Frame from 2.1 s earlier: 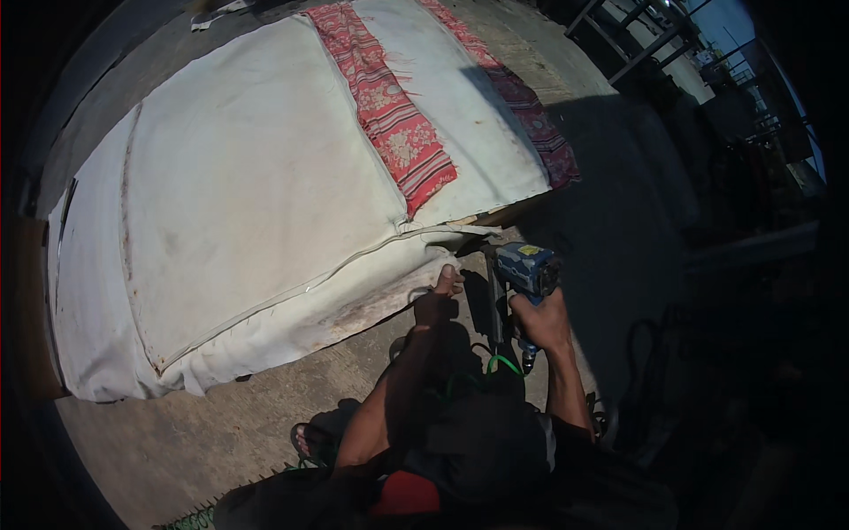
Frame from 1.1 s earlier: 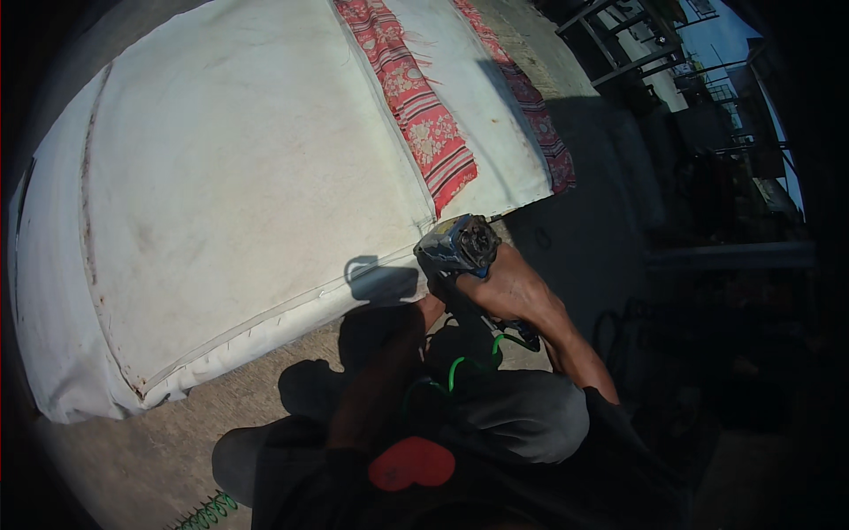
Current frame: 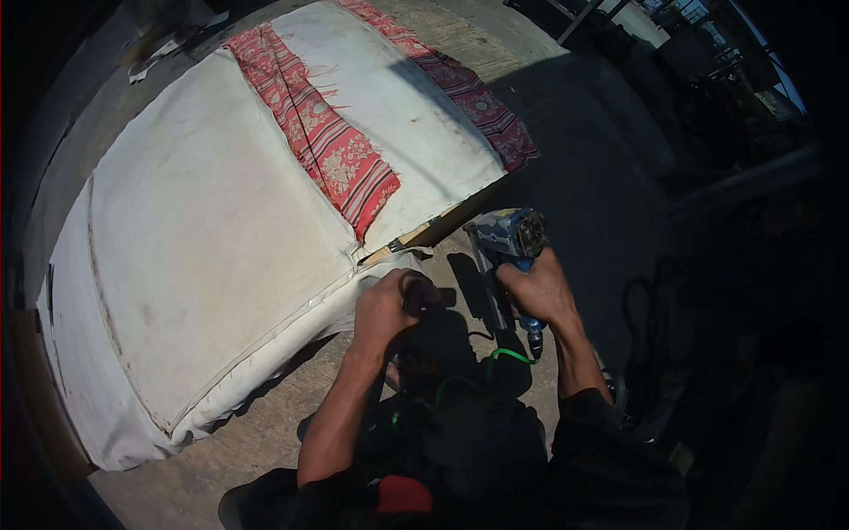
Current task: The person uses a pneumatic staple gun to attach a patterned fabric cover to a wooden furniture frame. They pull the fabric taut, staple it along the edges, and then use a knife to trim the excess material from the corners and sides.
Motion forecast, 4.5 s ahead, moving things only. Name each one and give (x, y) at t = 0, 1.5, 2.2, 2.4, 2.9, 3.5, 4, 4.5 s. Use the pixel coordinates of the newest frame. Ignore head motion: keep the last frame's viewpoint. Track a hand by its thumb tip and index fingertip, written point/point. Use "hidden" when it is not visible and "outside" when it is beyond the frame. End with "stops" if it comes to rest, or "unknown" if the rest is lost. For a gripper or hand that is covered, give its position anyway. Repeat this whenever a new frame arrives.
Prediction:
blue pneumatic staple gun: (509, 245) (422, 234) (477, 258) (474, 245) (479, 256) (492, 256) (536, 253) (537, 256)
green coiled air hose: (451, 387) (416, 397) (425, 397) (427, 397) (433, 396) (428, 398) (444, 389) (449, 388)
long white fabric strip: (332, 322) (285, 352) (268, 359) (268, 359) (268, 359) (300, 338) (308, 325) (397, 303)
left hand: (427, 296)/(425, 282) (379, 262)/(379, 259) (390, 184)/(389, 181) (399, 189)/(396, 186) (361, 252)/(361, 227) (400, 270)/(398, 263) (409, 288)/(393, 273) (463, 214)/(447, 215)
right hand: (501, 272)/(500, 269) (425, 264)/(445, 266) (465, 293)/(473, 289) (465, 275)/(470, 275) (470, 285)/(477, 297) (481, 282)/(483, 291) (527, 271)/(520, 266) (526, 274)/(518, 262)

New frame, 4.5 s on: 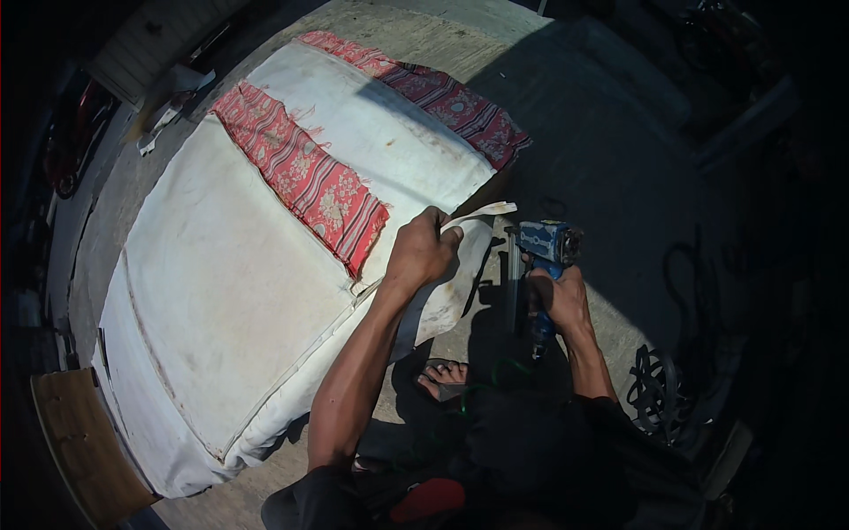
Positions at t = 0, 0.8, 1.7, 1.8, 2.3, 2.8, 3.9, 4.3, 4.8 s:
blue pneumatic staple gun: (543, 252) (508, 184) (457, 223) (438, 231) (401, 248) (372, 270) (411, 231) (257, 195) (187, 294)
green coiled air hose: (467, 400) (518, 334) (446, 415) (436, 416) (422, 426) (386, 457) (418, 433) (293, 485) outside
long white fabric strip: (405, 325) (378, 315) (322, 370) stops
left hand: (453, 225)/(441, 229) (462, 192)/(452, 189) (367, 299)/(358, 288) (365, 292)/(357, 282) (358, 286)/(348, 282) (332, 308)/(331, 304) (351, 318)/(349, 311) (260, 452)/(256, 444) (199, 475)/(196, 471)
right hand: (532, 274)/(526, 262) (511, 198)/(526, 204) (454, 252)/(479, 252) (439, 266)/(465, 258) (405, 281)/(430, 279) (380, 302)/(405, 299) (412, 264)/(437, 263) (244, 213)/(257, 211) (163, 333)/(154, 305)

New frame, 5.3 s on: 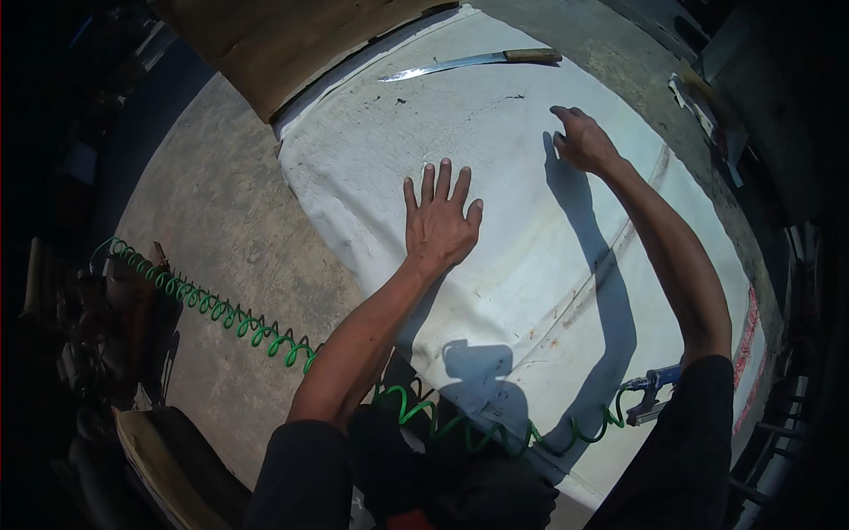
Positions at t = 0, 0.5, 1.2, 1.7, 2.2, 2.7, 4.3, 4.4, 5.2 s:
long knife with wooden handle: (475, 61) (475, 78) (294, 120) (305, 133) (350, 178) (341, 171) (355, 177) (350, 177) (489, 318)
wide white fabric piece: (358, 252) (358, 252) (388, 247) (351, 232) (351, 242) (344, 243) (379, 264) (375, 266) (374, 349)
left hand: (474, 203)/(461, 167) (479, 232)/(477, 199) (291, 149)/(300, 156) (266, 149)/(272, 152) (230, 200)/(237, 205) (216, 211)/(221, 216) (345, 199)/(346, 207) (345, 199)/(345, 207) (276, 315)/(275, 325)
right hand: (558, 136)/(555, 110) (559, 80)/(545, 57) (350, 129)/(349, 106) (309, 137)/(309, 128) (377, 196)/(376, 181) (367, 190)/(364, 174) (397, 203)/(391, 181) (391, 201)/(385, 182) (568, 362)/(559, 336)

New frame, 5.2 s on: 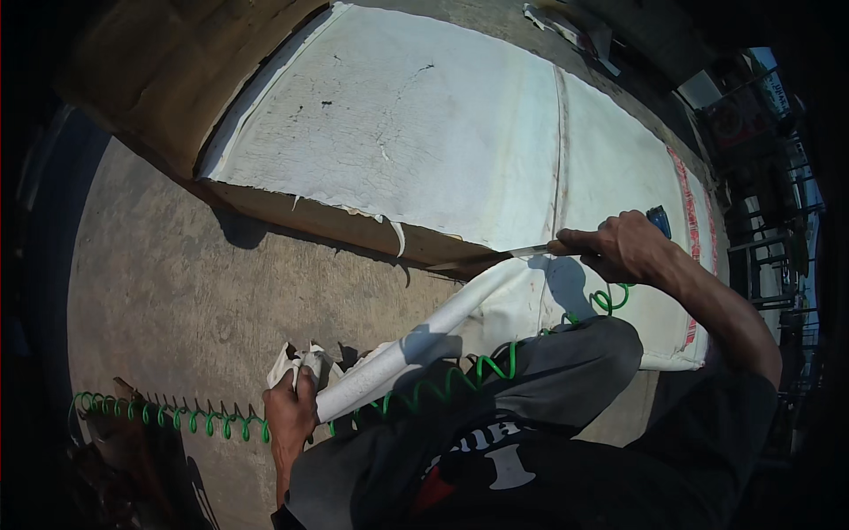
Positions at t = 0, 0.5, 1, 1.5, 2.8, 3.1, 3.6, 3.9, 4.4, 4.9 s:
long knife with wooden handle: (511, 254) (538, 263) (433, 217) (425, 205) (601, 330) (600, 323) (542, 317) (542, 306) (628, 282) (601, 291)
green coiled air hose: (245, 427) (245, 427) (245, 427) (245, 427) (245, 427) (245, 427) (245, 427) (245, 427) (535, 351) (518, 220)
wide white fabric piece: (411, 347) (415, 353) (393, 319) (393, 319) (388, 325) (389, 326) (379, 321) (363, 321) (396, 303) (396, 303)
left hand: (302, 370)/(301, 382) (279, 364)/(274, 368) (397, 224)/(406, 234) (440, 284)/(429, 263) (522, 313)/(514, 311) (522, 311)/(517, 308) (512, 340)/(501, 342) (468, 326)/(464, 328) (512, 390)/(515, 369) (514, 252)/(515, 248)
right hand: (587, 254)/(568, 241) (613, 262)/(588, 244) (543, 238)/(517, 200) (529, 243)/(512, 203) (665, 399)/(663, 370) (656, 365)/(650, 346) (573, 347)/(571, 341) (610, 346)/(611, 316) (669, 382)/(673, 364) (621, 408)/(624, 394)

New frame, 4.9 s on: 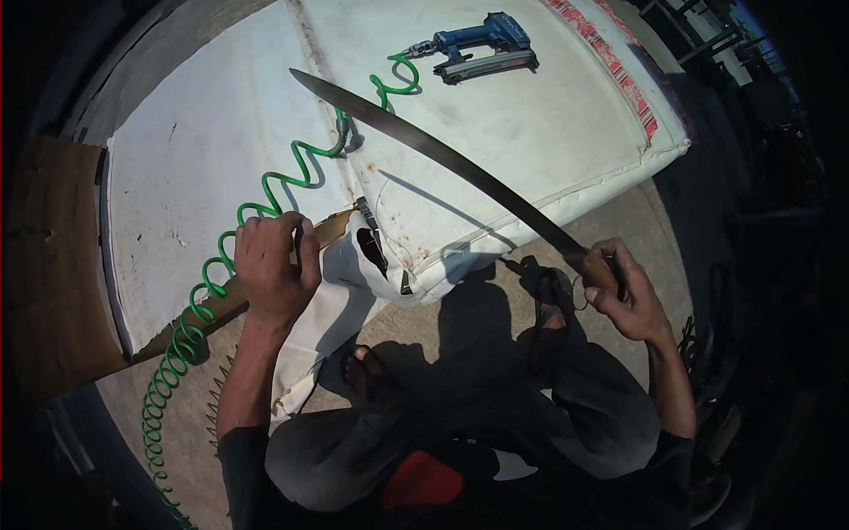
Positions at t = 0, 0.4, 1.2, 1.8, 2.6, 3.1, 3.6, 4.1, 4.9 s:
long knife with wooden handle: (458, 166) (450, 276) (462, 291) (437, 265) (419, 278) (399, 297) (399, 303) (497, 268) (543, 234)
green coiled air hose: (245, 225) (302, 293) stops
wide white fabric piece: (325, 311) (302, 333) (340, 316) (309, 339) stops
long white fabric strip: (537, 225) (537, 225) (537, 225) (537, 225) (561, 278) (589, 268) (540, 285) (591, 278) (644, 253)
left hand: (306, 227)/(300, 226) (403, 304)/(393, 298) (406, 369)/(396, 366) (415, 307)/(397, 296) (439, 310)/(448, 329) (434, 313)/(440, 340) (440, 312)/(445, 338) (461, 352)/(461, 363) (497, 411)/(485, 423)
right hand: (586, 288)/(585, 262) (554, 336)/(561, 314) (551, 332)/(557, 307) (541, 257)/(549, 228) (494, 229)/(488, 204) (463, 253)/(456, 230) (466, 251)/(461, 235) (536, 222)/(535, 208) (589, 192)/(585, 178)

